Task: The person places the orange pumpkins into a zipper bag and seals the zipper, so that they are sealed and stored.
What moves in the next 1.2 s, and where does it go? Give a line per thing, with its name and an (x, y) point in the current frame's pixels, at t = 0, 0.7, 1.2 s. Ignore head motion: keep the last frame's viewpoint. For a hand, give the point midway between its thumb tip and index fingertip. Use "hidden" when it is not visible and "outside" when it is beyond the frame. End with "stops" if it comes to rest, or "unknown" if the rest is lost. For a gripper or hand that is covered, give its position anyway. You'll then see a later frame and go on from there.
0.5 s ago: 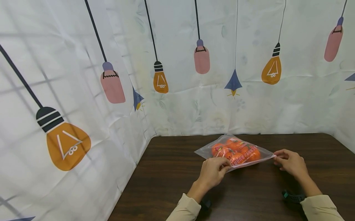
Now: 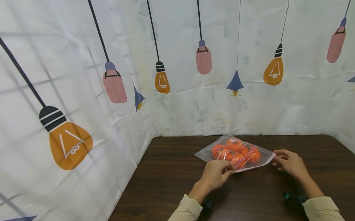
clear zipper bag of orange pumpkins: (235, 153) (227, 152) (226, 153)
left hand: (232, 174) (235, 180) (235, 182)
right hand: (271, 156) (251, 159) (250, 162)

